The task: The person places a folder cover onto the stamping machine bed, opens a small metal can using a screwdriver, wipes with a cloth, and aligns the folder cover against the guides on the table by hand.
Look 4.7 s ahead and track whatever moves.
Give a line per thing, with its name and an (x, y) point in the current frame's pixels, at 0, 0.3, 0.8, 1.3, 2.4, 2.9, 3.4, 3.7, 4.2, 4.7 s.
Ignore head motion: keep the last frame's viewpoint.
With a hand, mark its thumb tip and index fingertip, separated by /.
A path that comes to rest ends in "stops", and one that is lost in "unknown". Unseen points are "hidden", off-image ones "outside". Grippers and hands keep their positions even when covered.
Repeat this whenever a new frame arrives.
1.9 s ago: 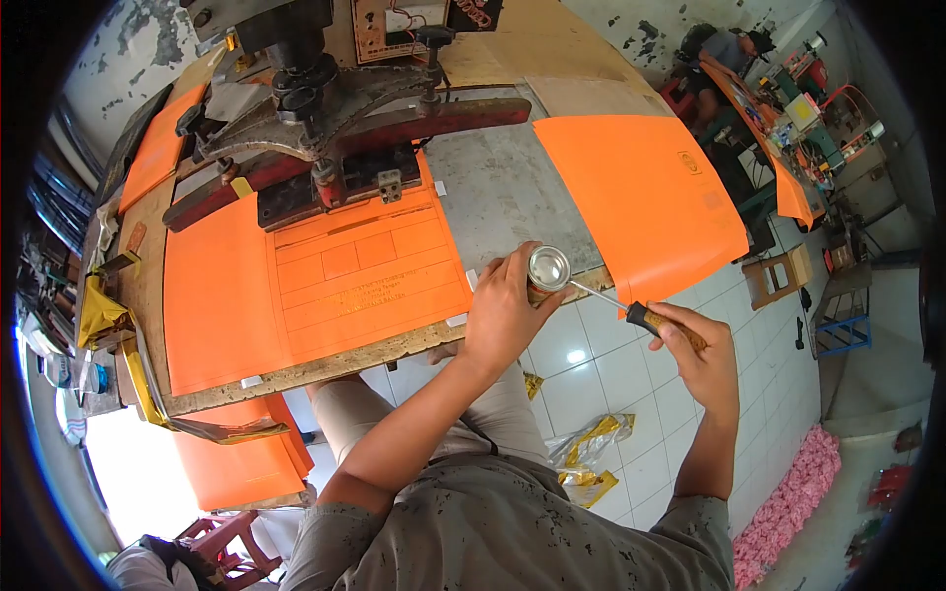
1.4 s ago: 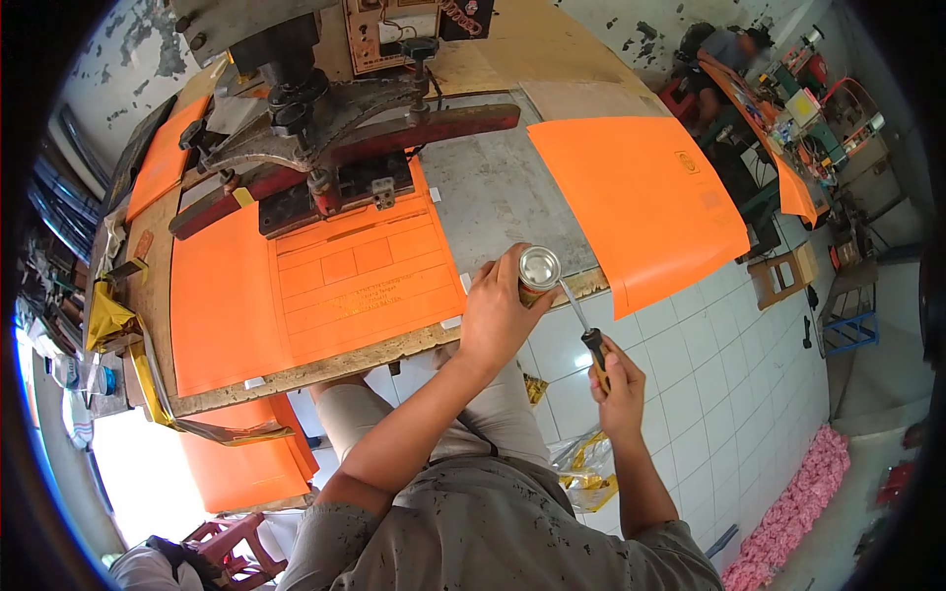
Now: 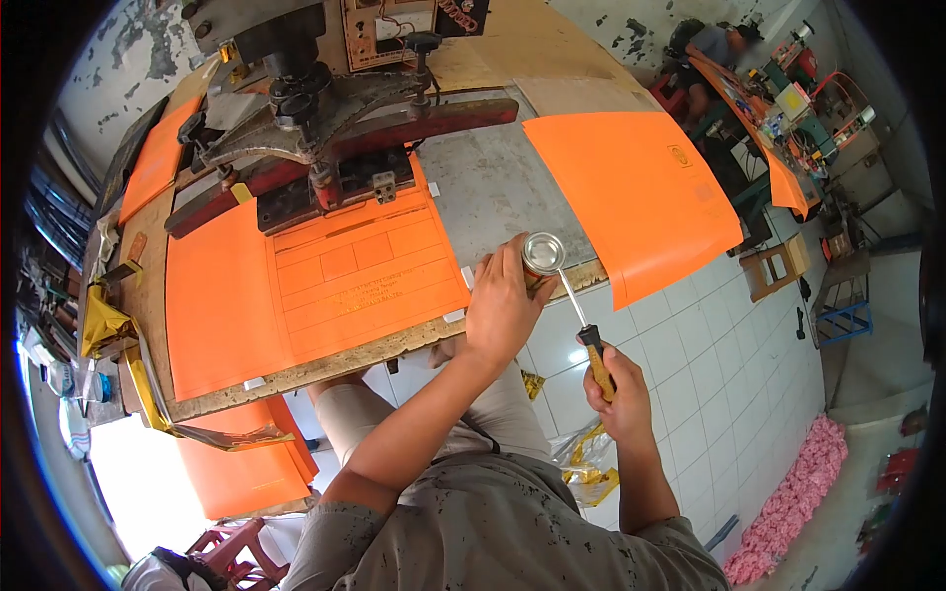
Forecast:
screwdriver with yellow and black handle: (587, 334) (643, 274) (476, 84) (443, 73) (443, 73) hidden hidden hidden hidden hidden
small yellow metal can: (540, 262) (539, 264) (539, 263) (539, 262) (438, 357) (334, 362) (336, 367) (344, 320) (498, 242) (514, 245)
round silver can lid: (544, 251) (544, 253) (543, 257) (544, 256) (526, 225) (517, 216) stops
open orange printed folder cover: (307, 290) (307, 290) (307, 290) (307, 290) (307, 290) (290, 284) (282, 285) (266, 283) (273, 286) (274, 286)
left hand: (551, 285)/(523, 234) (556, 283)/(523, 234) (557, 284)/(517, 232) (557, 283)/(517, 230) (469, 381)/(420, 319) (357, 373)/(309, 317) (362, 382)/(308, 324) (366, 346)/(320, 288) (339, 359)/(320, 318) (323, 344)/(317, 330)
right hand: (608, 349)/(577, 345) (658, 292)/(636, 280) (482, 89)/(478, 87) (556, 168)/(556, 170) (525, 246)/(520, 225) (414, 341)/(405, 297) (409, 342)/(403, 296) (364, 359)/(356, 274) (490, 260)/(525, 203) (507, 258)/(536, 211)

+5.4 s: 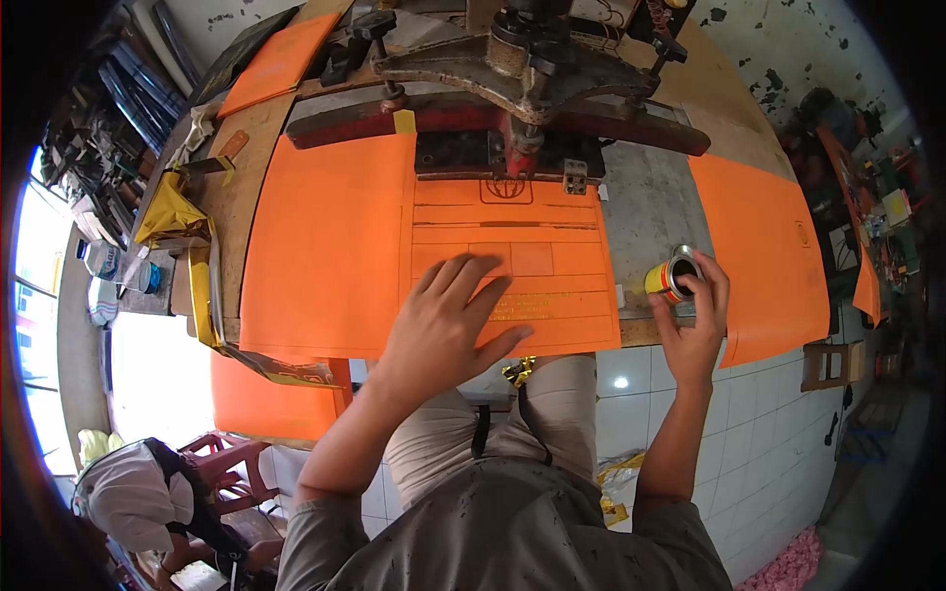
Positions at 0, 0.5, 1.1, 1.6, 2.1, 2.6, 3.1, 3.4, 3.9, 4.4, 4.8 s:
left hand: (524, 334)/(502, 280) (553, 281)/(524, 226) (549, 291)/(520, 231) (547, 293)/(520, 238) (546, 292)/(519, 237) (540, 288)/(513, 236) (532, 289)/(507, 236) (516, 289)/(505, 238) (513, 285)/(500, 231) (501, 285)/(490, 225) (478, 276)/(459, 222)
right hand: (653, 296)/(678, 277) (652, 300)/(682, 280) (740, 299)/(719, 267) (793, 297)/(748, 260) (797, 287)/(753, 256) (797, 279)/(752, 251) (618, 257)/(577, 248) (573, 221)/(539, 222) (562, 225)/(534, 228) (550, 220)/(522, 227) (544, 219)/(514, 226)

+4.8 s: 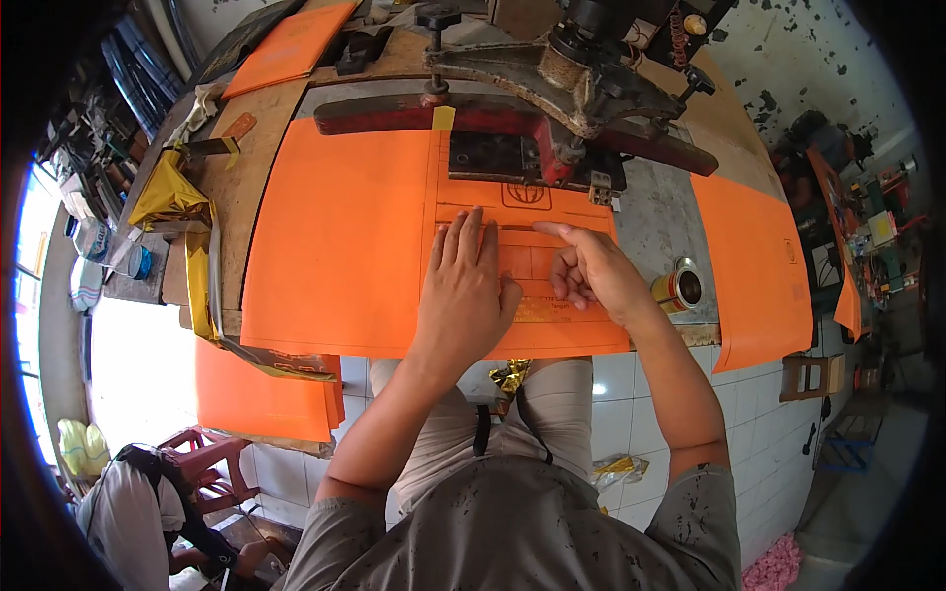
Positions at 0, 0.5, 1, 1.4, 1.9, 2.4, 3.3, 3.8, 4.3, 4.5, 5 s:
left hand: (501, 277)/(484, 223) (496, 278)/(481, 227) (495, 280)/(482, 226) (495, 279)/(482, 226) (496, 276)/(487, 225) (495, 275)/(492, 228) (495, 277)/(493, 227) (500, 278)/(491, 227) (495, 279)/(486, 228) (502, 277)/(492, 223) (664, 321)/(685, 248)
right hand: (570, 226)/(534, 230) (542, 226)/(515, 229) (522, 237)/(512, 231) (523, 243)/(513, 230) (533, 245)/(529, 232) (565, 244)/(563, 230) (547, 244)/(544, 231) (525, 248)/(517, 221) (681, 311)/(705, 274) (678, 318)/(694, 292) (688, 310)/(698, 303)

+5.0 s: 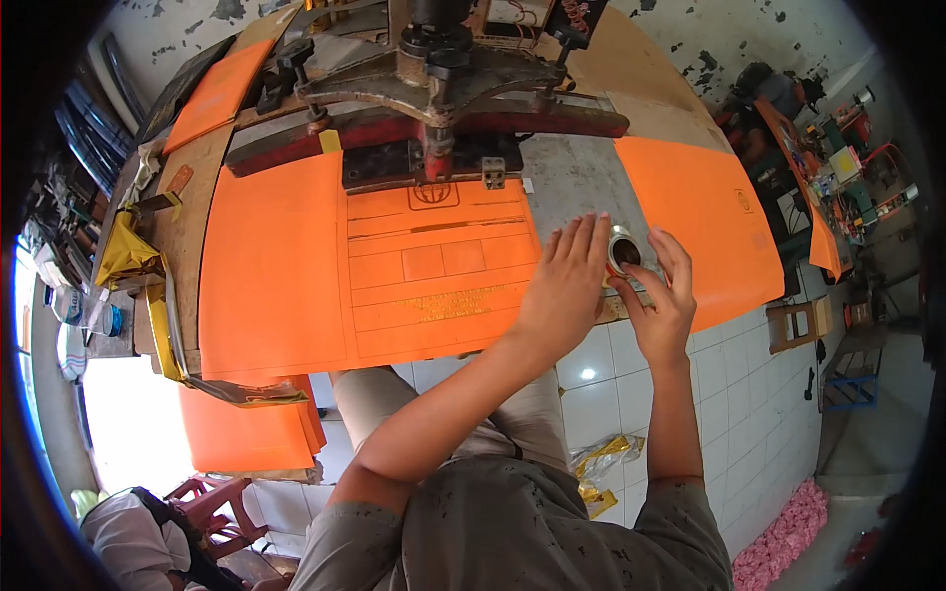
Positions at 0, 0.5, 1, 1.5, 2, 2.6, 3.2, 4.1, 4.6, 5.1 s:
small yellow metal can: (619, 260) (618, 259) (611, 262) (610, 260) (608, 261) (609, 264) (632, 284) (664, 189) (592, 77) hidden
round silver can lid: (618, 233) (618, 233) (626, 238) (625, 251) (609, 254) (609, 254) (636, 280) (671, 184) hidden hidden
left hand: (597, 294)/(600, 214) (607, 290)/(601, 200) (603, 287)/(589, 200) (601, 289)/(583, 205) (601, 289)/(582, 204) (604, 291)/(580, 200) (623, 309)/(596, 219) (623, 341)/(627, 258) (222, 433)/(213, 418) (134, 176)/(134, 171)
right hand: (620, 278)/(628, 268) (640, 272)/(673, 233) (629, 257)/(629, 197) (631, 260)/(637, 207) (620, 247)/(617, 192) (612, 244)/(618, 189) (617, 186)/(632, 124) (657, 199)/(683, 143) (596, 71)/(608, 48) (684, 100)/(690, 90)

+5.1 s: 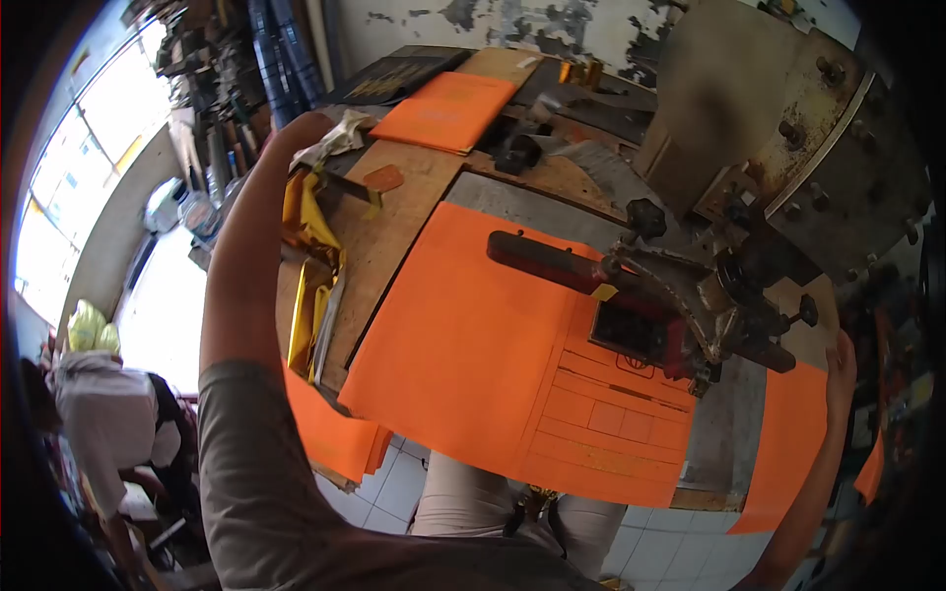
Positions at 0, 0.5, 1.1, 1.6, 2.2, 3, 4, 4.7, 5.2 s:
white cloth rag: (337, 137) (323, 108) (443, 533) (408, 544) (376, 527) (174, 302) (387, 116) (404, 142) (404, 142)
left hand: (328, 134)/(328, 128) (296, 56)/(293, 52) (372, 563)/(390, 523) (378, 558)/(382, 521) (356, 541)/(342, 498) (116, 287)/(120, 278) (344, 58)/(310, 60) (464, 411)/(472, 359) (474, 384)/(483, 334)
right hand: (833, 342)/(840, 329) (794, 541)/(815, 518) (411, 589)/(400, 561) outside outside/(420, 577) (518, 557)/(521, 554) (577, 554)/(578, 547) (658, 473)/(683, 437) (663, 453)/(686, 417)

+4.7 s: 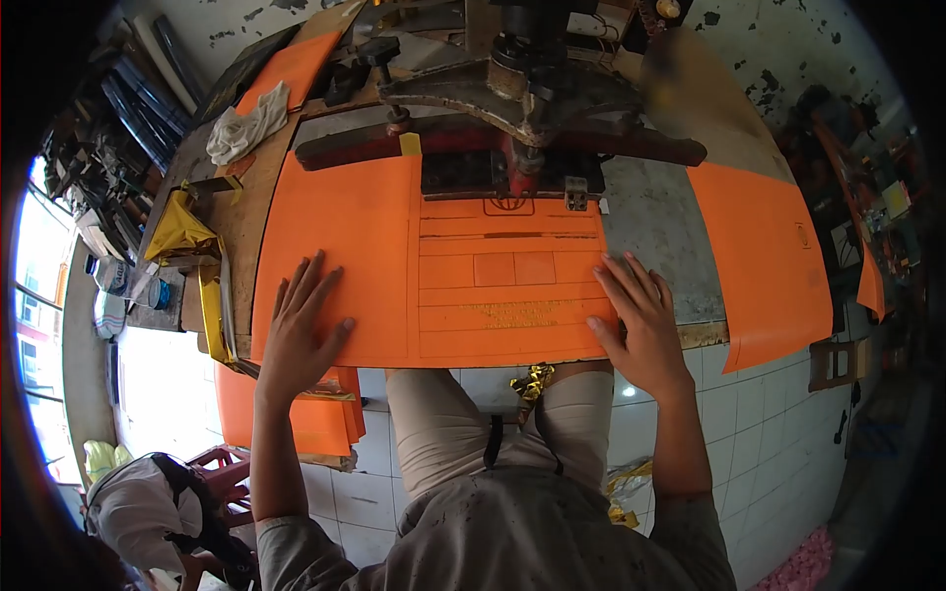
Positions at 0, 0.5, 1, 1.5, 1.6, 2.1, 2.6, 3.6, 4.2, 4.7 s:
open orange printed folder cover: (424, 262) (424, 245) (428, 251) (427, 245) (428, 245) (427, 250) (427, 249) (425, 229) (427, 230) (424, 239)
left hand: (347, 324)/(335, 270) (349, 295)/(339, 244) (346, 288)/(339, 241) (322, 319)/(310, 271) (326, 320)/(314, 272) (330, 315)/(317, 269) (330, 314)/(316, 268) (338, 300)/(320, 255) (329, 308)/(314, 270) (326, 310)/(306, 272)
right hand: (592, 321)/(602, 271) (588, 297)/(597, 248) (589, 293)/(600, 246) (592, 297)/(605, 247) (591, 298)/(604, 248) (594, 292)/(606, 245) (594, 293)/(609, 240) (591, 281)/(603, 235) (614, 284)/(612, 251) (604, 288)/(603, 253)

